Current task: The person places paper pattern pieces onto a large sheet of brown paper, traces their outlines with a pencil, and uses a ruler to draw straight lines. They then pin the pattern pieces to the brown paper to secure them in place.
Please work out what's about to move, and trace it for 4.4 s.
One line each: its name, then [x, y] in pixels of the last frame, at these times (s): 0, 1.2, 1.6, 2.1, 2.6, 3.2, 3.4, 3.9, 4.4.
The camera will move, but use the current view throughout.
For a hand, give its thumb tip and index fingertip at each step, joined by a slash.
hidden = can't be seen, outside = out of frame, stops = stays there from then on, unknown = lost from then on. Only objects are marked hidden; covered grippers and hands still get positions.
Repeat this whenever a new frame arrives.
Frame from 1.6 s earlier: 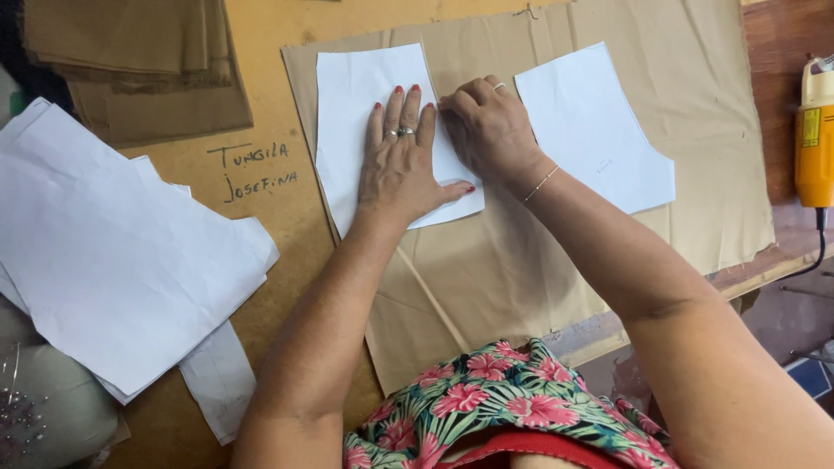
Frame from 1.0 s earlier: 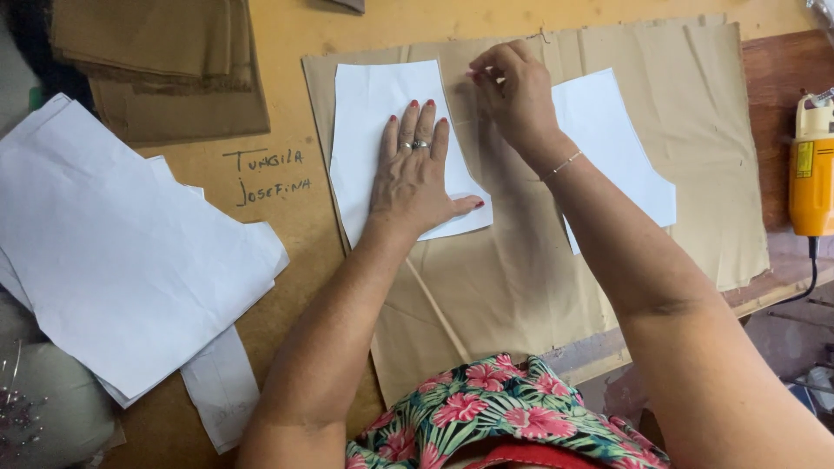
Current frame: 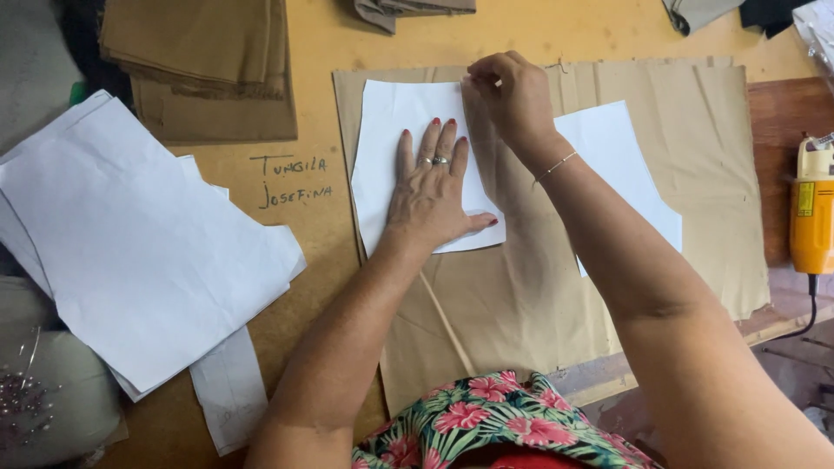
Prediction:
white paper pattern piece: [420, 172] [419, 170] [425, 188] [428, 187] [431, 190] [431, 188] [433, 185] [421, 173] [408, 172]
pink tailor's chalk: [469, 77] [496, 218] [471, 232] [377, 272] [411, 264] [493, 251] [508, 248] [515, 216] hidden
left hand: [496, 220]/[462, 138] [482, 199]/[463, 142] [455, 223]/[461, 159] [456, 222]/[461, 158] [451, 223]/[460, 158] [455, 223]/[461, 158] [456, 224]/[461, 159] [448, 209]/[454, 170] [456, 196]/[443, 160]
right hand: [474, 80]/[472, 75] [501, 219]/[501, 220] [473, 235]/[477, 228] [386, 271]/[383, 271] [421, 267]/[416, 260] [499, 256]/[495, 249] [521, 246]/[511, 248] [523, 221]/[515, 217] [372, 219]/[359, 226]

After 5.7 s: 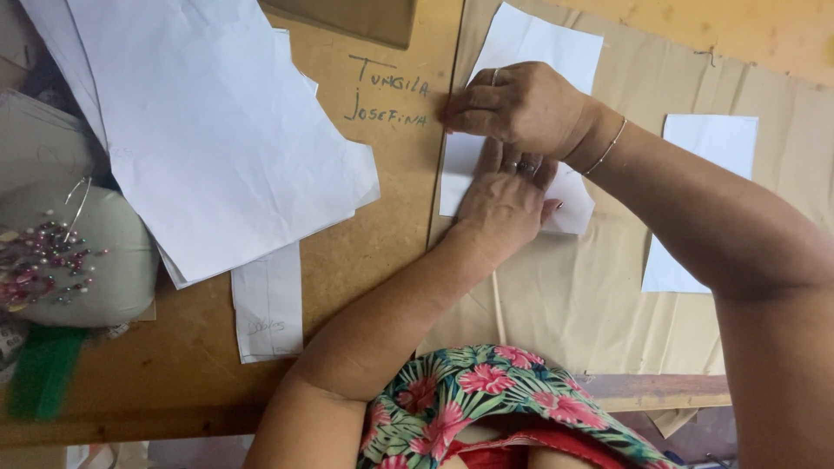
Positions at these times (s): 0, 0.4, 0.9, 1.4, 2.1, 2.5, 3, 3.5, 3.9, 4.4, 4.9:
white paper pattern piece: [521, 124] [521, 123] [522, 118] [510, 86] [266, 30] [284, 68] stops
pink tailor's chalk: hidden hidden hidden [603, 364] [553, 450] [633, 409] [666, 324] [599, 337] [543, 357] [494, 415] outside
green plastic ruler: [44, 373] [44, 373] [44, 373] [44, 373] [44, 373] [44, 373] [44, 373] [44, 373] [74, 306] outside outside
left hand: [556, 203]/[550, 151] [553, 201]/[544, 159] [552, 164]/[542, 135] [491, 137]/[511, 115] [324, 201]/[311, 142] [502, 317]/[517, 274] [461, 379]/[462, 370] [130, 410]/[113, 405] [95, 331]/[31, 324] outside outside
right hand: [473, 115]/[445, 122] [465, 127]/[439, 139] [460, 164]/[454, 139] [604, 364]/[595, 356] [552, 451]/[542, 434] [626, 421]/[615, 415] [666, 343]/[650, 337] [612, 356]/[587, 351] [559, 376]/[530, 373] [499, 433]/[479, 430] outside

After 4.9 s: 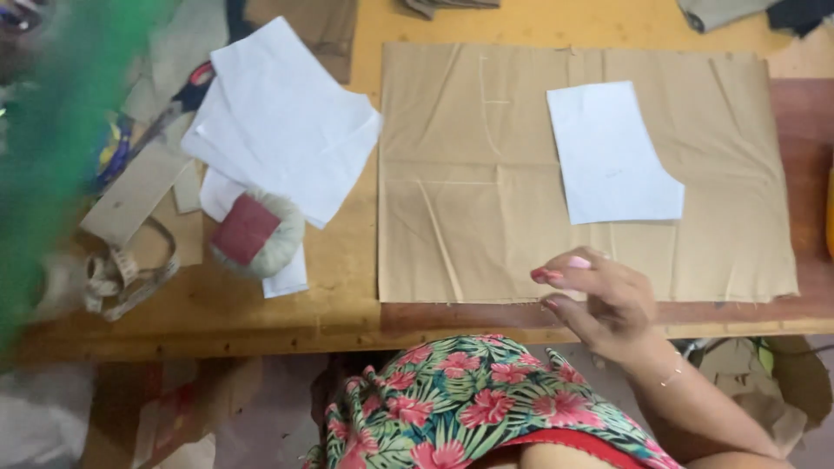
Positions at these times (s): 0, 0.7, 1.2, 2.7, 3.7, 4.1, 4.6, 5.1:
pink tailor's chalk: [577, 263] [650, 79] [609, 34] hidden [619, 41] [514, 42] [479, 48] hidden
green plastic ruler: [65, 130] [651, 96] [611, 50] hidden [601, 36] [600, 38] [595, 41] [603, 40]
left hand: [161, 341]/[167, 305] [530, 106]/[544, 95] [535, 110]/[518, 69] [546, 72]/[556, 57] [522, 93]/[524, 75] [523, 100]/[522, 78] stops
right hand: [538, 308]/[539, 288] [624, 135]/[630, 93] [589, 81]/[592, 48] unknown

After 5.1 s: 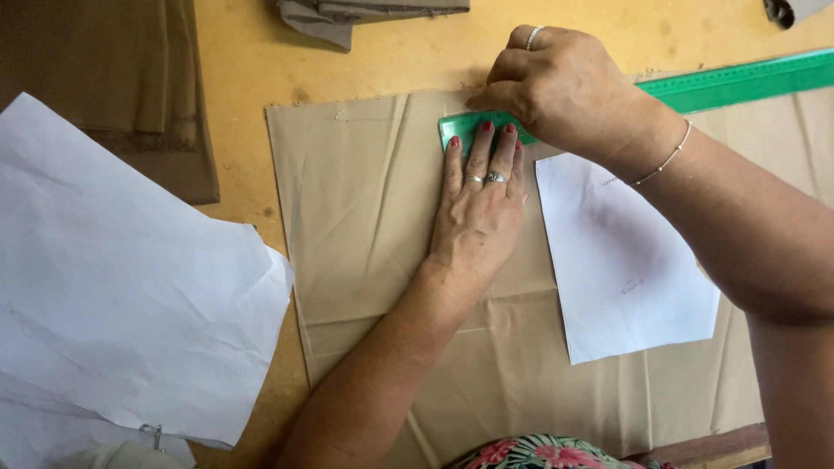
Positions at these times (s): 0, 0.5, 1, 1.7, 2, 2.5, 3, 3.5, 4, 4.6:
pink tailor's chalk: hidden hidden hidden outside outside [535, 375] [513, 335] [515, 334] [520, 332] [527, 318]
green plastic ruler: [667, 96] [663, 96] [668, 97] [700, 79] [701, 333] [486, 344] [486, 301] [493, 301] stops
left hand: [520, 186]/[520, 144] [521, 187]/[518, 142] [518, 181]/[522, 142] [471, 132]/[483, 114] [397, 159]/[472, 169] [448, 198]/[466, 166] [492, 247]/[483, 156] [491, 245]/[460, 111] [490, 249]/[456, 117] [483, 246]/[464, 131]
right hand: [486, 87]/[469, 101] [510, 86]/[478, 107] [519, 86]/[503, 105] [803, 224]/[807, 221] outside [485, 435]/[520, 363] [470, 388]/[503, 328] [473, 380]/[506, 324] [485, 376]/[507, 325] [492, 363]/[509, 312]

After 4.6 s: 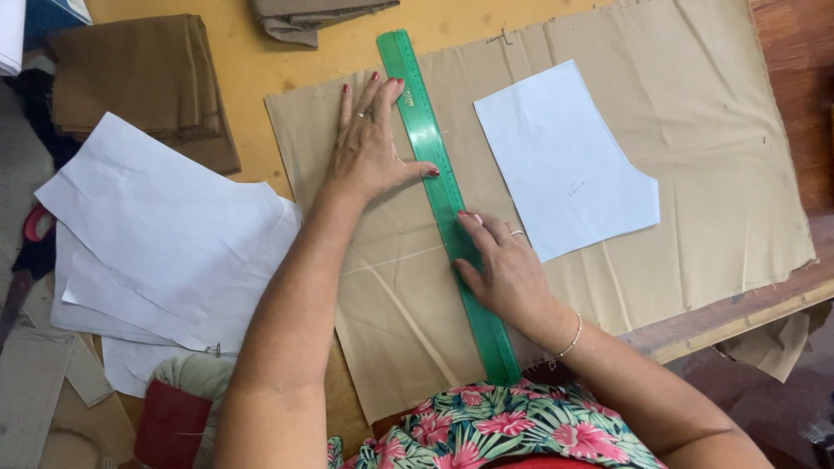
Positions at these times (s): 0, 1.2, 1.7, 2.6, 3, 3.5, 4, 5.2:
pink tailor's chalk: [477, 219] hidden [474, 135] hidden hidden [491, 256] [496, 267] [505, 302]
green plastic ruler: [448, 208] [446, 207] [447, 207] [583, 215] [584, 189] [466, 228] [439, 236] [441, 233]
left hand: [437, 175]/[398, 83] [437, 173]/[399, 81] [435, 169]/[400, 81] [404, 313]/[357, 267] [465, 262]/[456, 223] [448, 257]/[439, 213] [450, 283]/[439, 226] [450, 284]/[444, 226]
right hand: [458, 262]/[460, 215] [445, 118]/[442, 115] [467, 135]/[469, 131] [613, 295]/[619, 277] [618, 256]/[627, 240] [480, 276]/[494, 233] [493, 275]/[493, 257] [499, 309]/[494, 286]

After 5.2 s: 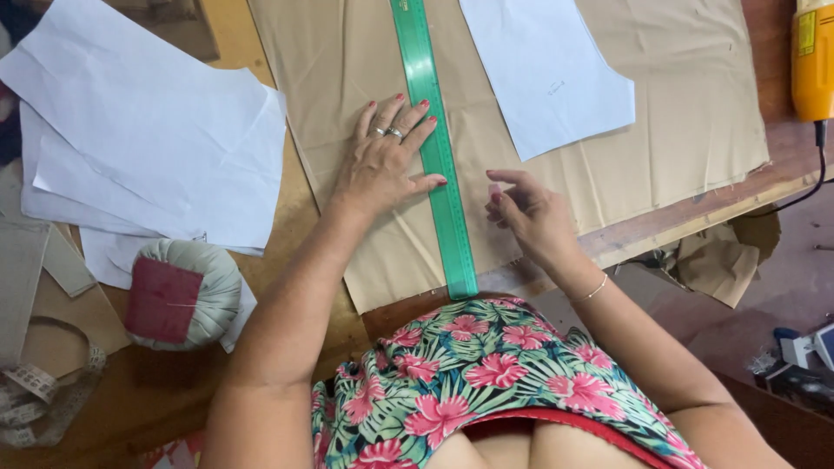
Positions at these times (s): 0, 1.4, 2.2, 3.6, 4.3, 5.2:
pink tailor's chalk: [495, 191] hidden [385, 191] [441, 86] outside outside
green plastic ruler: [433, 130] [559, 42] [300, 116] [201, 25] outside outside
left hand: [441, 184]/[436, 122] [382, 171]/[356, 134] [321, 126]/[299, 94] [306, 61]/[279, 63] [380, 55]/[355, 11] [387, 45]/outside
right hand: [490, 197]/[485, 178] [611, 128]/[600, 120] [387, 213]/[380, 206] [439, 89]/[449, 83] outside outside

